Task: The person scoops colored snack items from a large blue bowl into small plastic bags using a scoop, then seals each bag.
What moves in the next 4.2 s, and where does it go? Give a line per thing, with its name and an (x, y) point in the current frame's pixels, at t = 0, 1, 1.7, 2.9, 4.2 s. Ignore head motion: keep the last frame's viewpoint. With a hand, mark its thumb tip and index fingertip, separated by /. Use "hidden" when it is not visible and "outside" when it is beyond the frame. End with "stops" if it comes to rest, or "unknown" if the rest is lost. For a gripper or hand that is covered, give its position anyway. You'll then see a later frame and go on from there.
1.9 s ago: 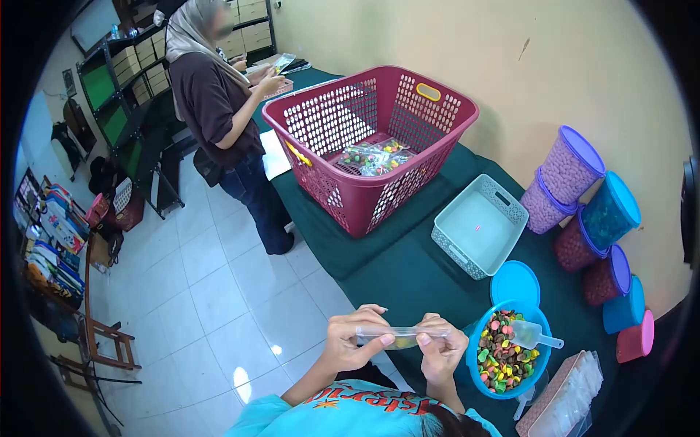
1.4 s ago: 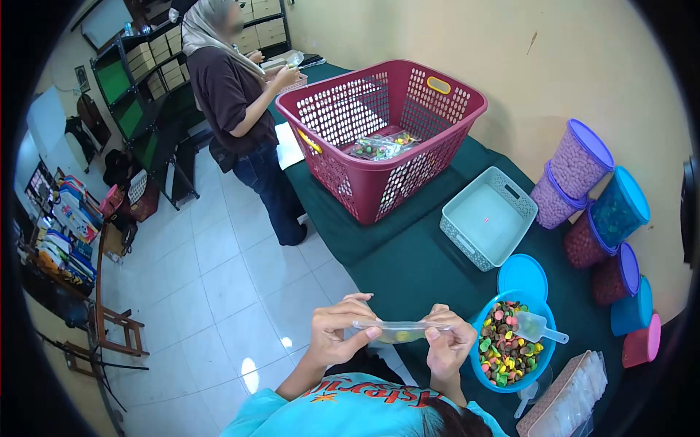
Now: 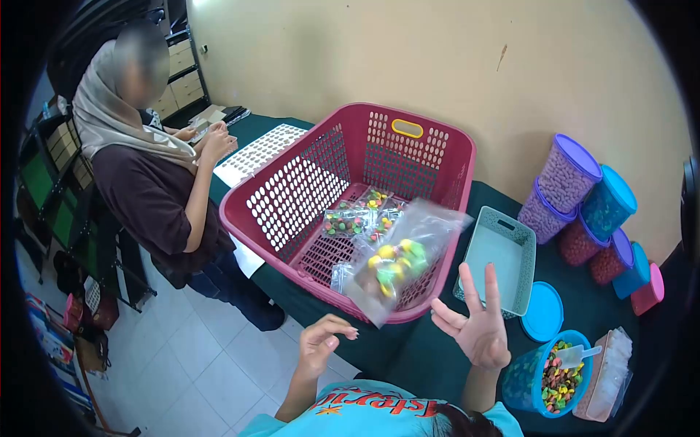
clear plastic snack bag: hidden hidden hidden (611, 397) (596, 419)
left hand: (334, 340)/(352, 331) (477, 427)/(486, 422) unknown
right hand: (496, 347)/(483, 266) (488, 428)/(490, 420) outside (612, 404)/(614, 401) (597, 407)/(596, 407)

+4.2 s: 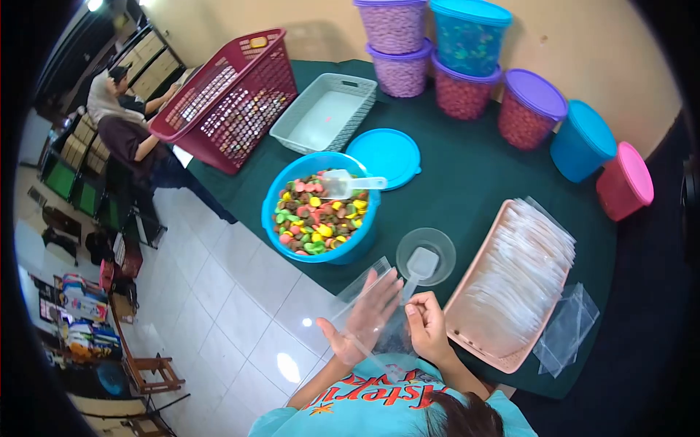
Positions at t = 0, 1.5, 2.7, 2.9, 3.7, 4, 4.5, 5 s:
clear plastic snack bag: (370, 319) (243, 248) (263, 183) (268, 175) (253, 201) (237, 204) (249, 197) (256, 193)
large translucent plastic scoop: (347, 185) (347, 185) (347, 185) (347, 185) (347, 185) (347, 185) (327, 191) (311, 191)
left hand: (311, 317)/(375, 271) (231, 275)/(262, 226) (245, 163)/(246, 163) (233, 178)/(228, 145) (270, 236)/(270, 200) (238, 223)/(237, 191) (238, 191)/(258, 188) (253, 207)/(263, 177)
right hand: (407, 307)/(408, 306) (248, 262)/(239, 251) (276, 204)/(275, 203) (280, 199)/(278, 200) (262, 225)/(264, 206) (323, 183)/(328, 154) (316, 206)/(326, 172) (297, 202)/(317, 175)

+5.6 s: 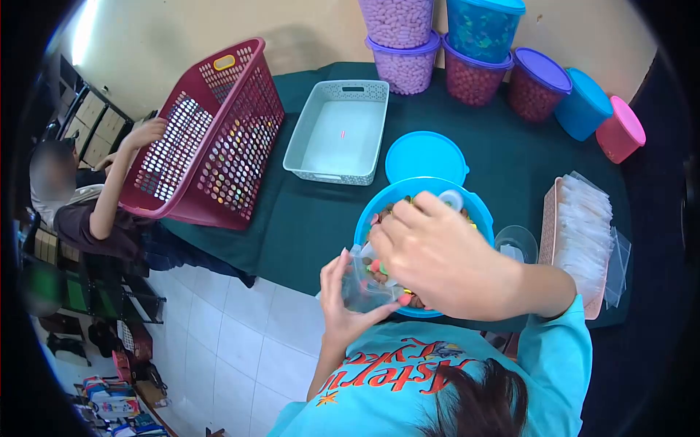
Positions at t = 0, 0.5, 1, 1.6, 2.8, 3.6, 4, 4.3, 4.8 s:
clear plastic snack bag: (365, 284) (355, 276) (348, 271) (355, 305) (358, 274) (358, 308) (350, 286) (349, 274) (353, 291)
large translucent plastic scoop: (392, 260) (459, 251) (443, 255) (427, 244) (463, 271) (441, 266) (414, 258) (426, 252) (386, 279)
left hand: (401, 307)/(347, 251) (368, 304)/(349, 241) (357, 301)/(347, 235) (378, 326)/(344, 277) (362, 309)/(358, 238) (377, 332)/(346, 275) (366, 313)/(343, 252) (360, 305)/(349, 241) (375, 317)/(354, 256)
right hand: (417, 276)/(393, 243) (479, 257)/(471, 240) (444, 280)/(459, 243) (434, 269)/(442, 225) (480, 276)/(462, 255) (451, 294)/(452, 247) (419, 283)/(432, 241) (432, 281)/(450, 235) (412, 294)/(390, 263)

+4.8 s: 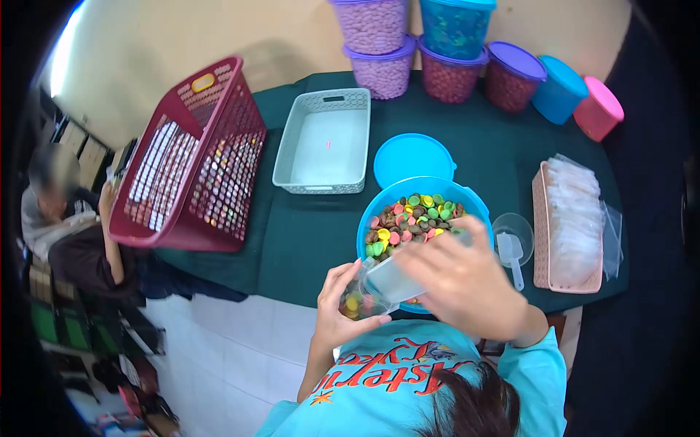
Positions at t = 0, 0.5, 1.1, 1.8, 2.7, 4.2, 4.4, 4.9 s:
clear plastic snack bag: (364, 296) (378, 308) (390, 268) (390, 306) (371, 295) (381, 286) (374, 282) (378, 276)
large translucent plastic scoop: (398, 279) (439, 237) stops
left hand: (389, 319)/(361, 262) (410, 326)/(365, 278) (352, 292)/(339, 259) (379, 331)/(368, 306) (364, 310)/(363, 284) (366, 307)/(360, 285) (366, 296)/(365, 272) (363, 295)/(359, 269)
right hand: (426, 290)/(402, 261) (413, 320)/(409, 289) (441, 261)/(447, 233) (443, 283)/(439, 276) (422, 260)/(414, 251) (433, 276)/(422, 256) (433, 273)/(418, 262) (440, 275)/(423, 261)

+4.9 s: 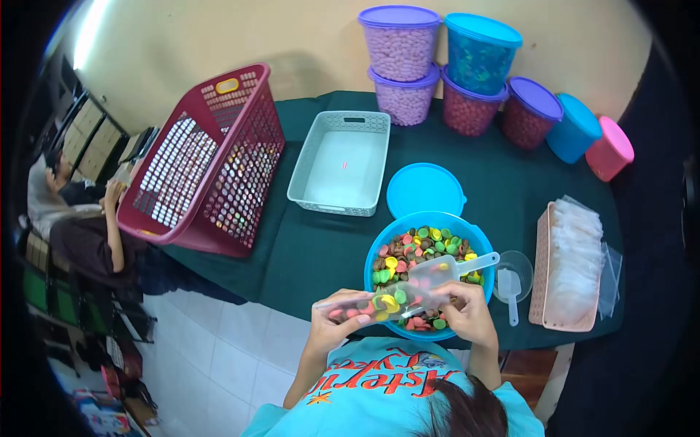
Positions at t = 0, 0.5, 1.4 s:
clear plastic snack bag: (383, 303) (382, 339) (241, 379)
left hand: (367, 319)/(366, 295) (375, 353)/(370, 334) (239, 388)/(235, 374)
right hand: (441, 307)/(427, 293) (430, 313)/(419, 304) (255, 362)/(245, 341)

